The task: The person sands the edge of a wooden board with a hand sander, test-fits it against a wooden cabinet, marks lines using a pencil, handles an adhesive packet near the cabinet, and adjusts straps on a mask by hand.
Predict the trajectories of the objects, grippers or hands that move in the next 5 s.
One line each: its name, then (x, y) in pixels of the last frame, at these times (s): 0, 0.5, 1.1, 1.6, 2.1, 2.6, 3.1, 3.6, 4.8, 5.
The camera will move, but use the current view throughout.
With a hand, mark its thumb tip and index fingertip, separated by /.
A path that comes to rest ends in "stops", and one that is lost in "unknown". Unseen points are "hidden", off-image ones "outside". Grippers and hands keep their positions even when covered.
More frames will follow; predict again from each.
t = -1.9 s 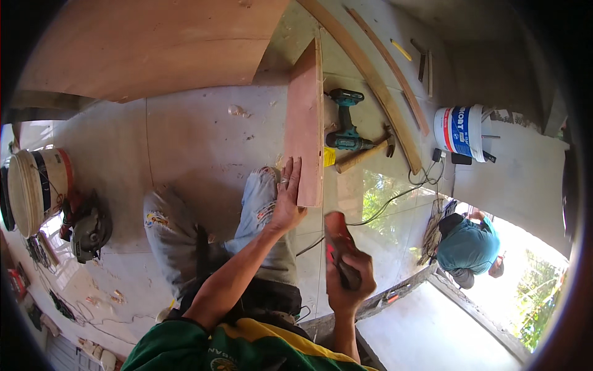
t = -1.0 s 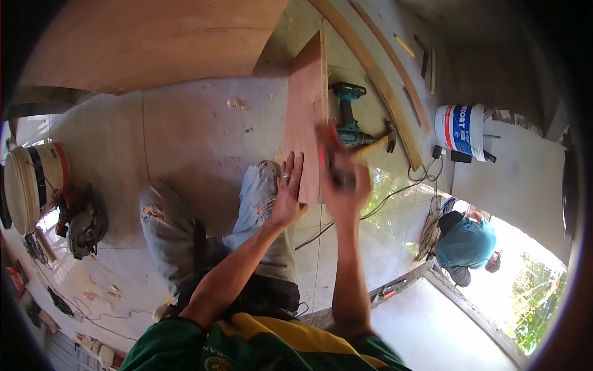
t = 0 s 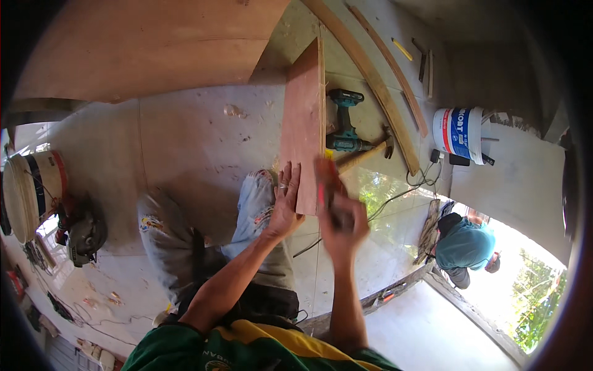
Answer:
rectangular plywood board: (305, 127) (304, 127) (306, 126) (296, 119) (237, 210) (269, 200) (319, 194) (306, 216) (211, 190) (201, 197)
red-brown hand sander: (332, 195) (327, 214) (334, 222) (344, 191) (299, 221) hidden hidden hidden hidden hidden
left hand: (305, 202)/(297, 164) (303, 204)/(296, 165) (304, 203)/(297, 164) (289, 191)/(282, 152) (208, 244)/(207, 223) (240, 287)/(227, 254) (215, 268)/(216, 235) (230, 265)/(225, 260) (194, 296)/(189, 293) (197, 301)/(194, 296)
right hand: (324, 198)/(338, 194) (321, 217)/(335, 213) (325, 229)/(339, 226) (335, 182)/(340, 183) (291, 220)/(296, 217) (319, 238)/(291, 214) (326, 243)/(318, 231) (322, 249)/(317, 236) (290, 231)/(299, 214) (284, 239)/(293, 222)

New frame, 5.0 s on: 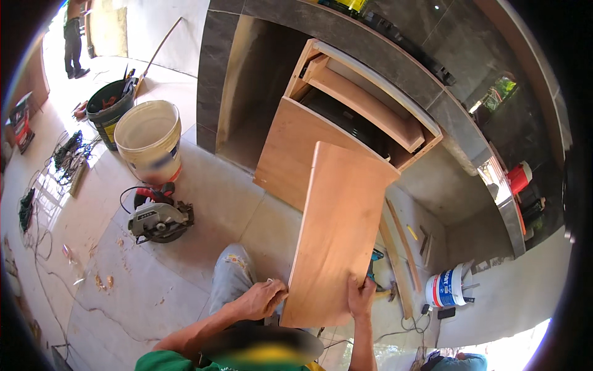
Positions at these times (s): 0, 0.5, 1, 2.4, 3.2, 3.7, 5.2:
rectangular plywood board: (338, 234) (334, 230) (323, 248) (313, 242) (358, 102) (357, 108) (363, 106)
left hand: (286, 295)/(284, 293) (278, 291)/(277, 299) (194, 245)/(197, 256) (251, 292)/(247, 299) (303, 104)/(277, 76) (298, 100)/(282, 87) (309, 87)/(295, 84)
right hand: (352, 276)/(352, 277) (340, 273)/(337, 274) (348, 285)/(352, 284) (359, 284)/(364, 288) (396, 115)/(410, 111) (406, 128)/(431, 121) (409, 152)/(419, 154)

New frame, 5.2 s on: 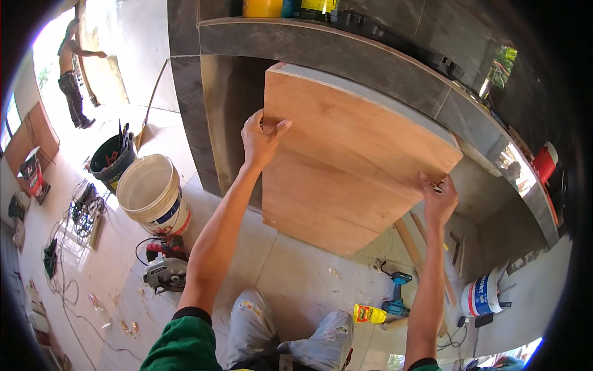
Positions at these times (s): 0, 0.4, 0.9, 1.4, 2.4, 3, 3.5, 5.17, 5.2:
rectangular plywood board: (357, 130) (355, 127) (355, 126) (359, 134) (357, 140) (367, 146) (367, 129) (386, 116) (386, 119)
left hand: (290, 121)/(276, 119) (290, 115)/(273, 107) (291, 112)/(276, 109) (285, 113)/(274, 109) (285, 112)/(264, 120) (288, 108)/(257, 112) (291, 106)/(264, 102) (400, 145)/(371, 122) (391, 141)/(361, 120)
right hand: (421, 173)/(434, 171) (423, 173)/(435, 174) (426, 174)/(434, 176) (425, 172)/(432, 174) (425, 169)/(433, 171) (441, 170)/(448, 174) (444, 166)/(452, 174) stops

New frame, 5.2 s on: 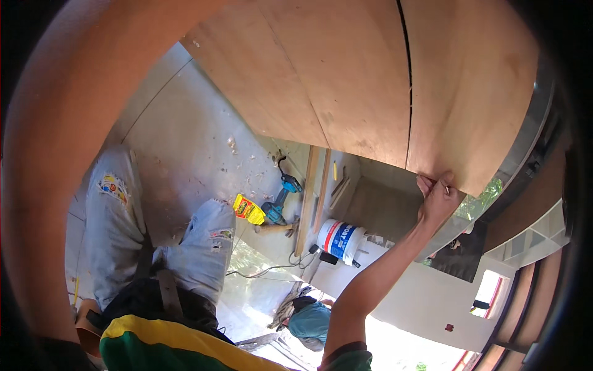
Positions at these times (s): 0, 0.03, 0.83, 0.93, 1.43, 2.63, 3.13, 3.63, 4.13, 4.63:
rectangular plywood board: (468, 93) (468, 95) (465, 74) (467, 75) (463, 71) (454, 106) (455, 72) (462, 77) (447, 45) (445, 74)
left hand: (460, 130)/(473, 92) (463, 122)/(473, 79) outside outside outside (481, 87)/(529, 121) (466, 44)/(513, 67) (468, 51)/(514, 68) (470, 16)/(514, 43) (477, 75)/(510, 81)
right hand: (451, 170)/(439, 174) (450, 170)/(439, 174) (447, 170)/(437, 174) (447, 172)/(437, 176) (447, 169)/(438, 172) (417, 148)/(414, 156) (188, 194)/(191, 199) (179, 203)/(181, 203) (172, 207)/(175, 204) (185, 212)/(187, 211)

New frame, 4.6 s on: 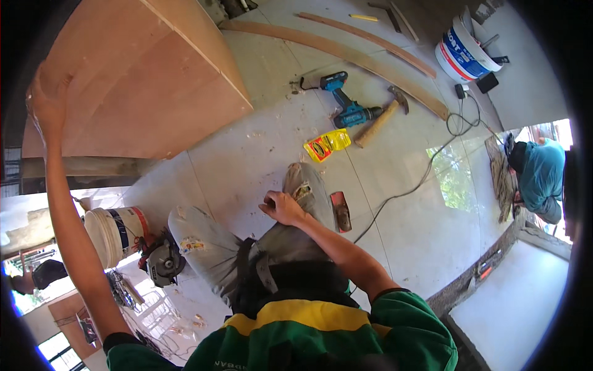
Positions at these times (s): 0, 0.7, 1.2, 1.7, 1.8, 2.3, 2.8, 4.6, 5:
rectangular plywood board: (93, 60) (81, 79) (74, 83) (75, 125) (73, 126) (90, 119) (86, 130) (87, 56) (83, 70)
red carpenter pencil: hidden hidden hidden hidden hidden hidden hidden outside (286, 49)
left hand: (67, 67)/(45, 61) (87, 52)/(50, 51) (88, 53)/(50, 55) (91, 109)/(65, 104) (87, 110)/(63, 109) (96, 124)/(71, 123) (101, 135)/(85, 124) (84, 69)/(51, 51) (71, 93)/(37, 80)
right hand: (262, 207)/(269, 203) (267, 194)/(272, 193) (283, 188)/(289, 187) (332, 192)/(335, 196) (323, 188)/(327, 193) (331, 165)/(334, 169) (321, 178)/(325, 179) outside (288, 68)/(283, 43)

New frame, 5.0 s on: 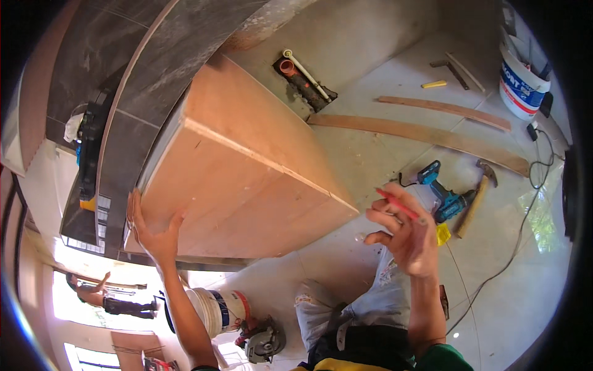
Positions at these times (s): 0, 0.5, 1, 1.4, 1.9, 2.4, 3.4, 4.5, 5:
rectangular plywood board: (190, 190) (217, 216) (236, 243) (237, 244) (236, 243) (234, 244) stops
red carpenter pencil: (398, 205) (323, 155) (304, 148) (302, 147) (298, 146) (296, 150) (295, 146) (297, 142) (280, 135)
left hand: (181, 210)/(137, 192) (186, 246)/(146, 248) (211, 280)/(189, 280) (213, 280)/(191, 284) (215, 279)/(190, 285) (216, 278)/(189, 285) (220, 277)/(188, 285) (220, 279)/(187, 285) (218, 283)/(188, 285)
right hand: (404, 237)/(392, 189) (316, 142)/(310, 148) (285, 138)/(283, 141) (283, 137)/(282, 141) (277, 138)/(275, 143) (273, 141)/(275, 146) (272, 137)/(273, 143) (272, 138)/(273, 145) (258, 125)/(253, 131)

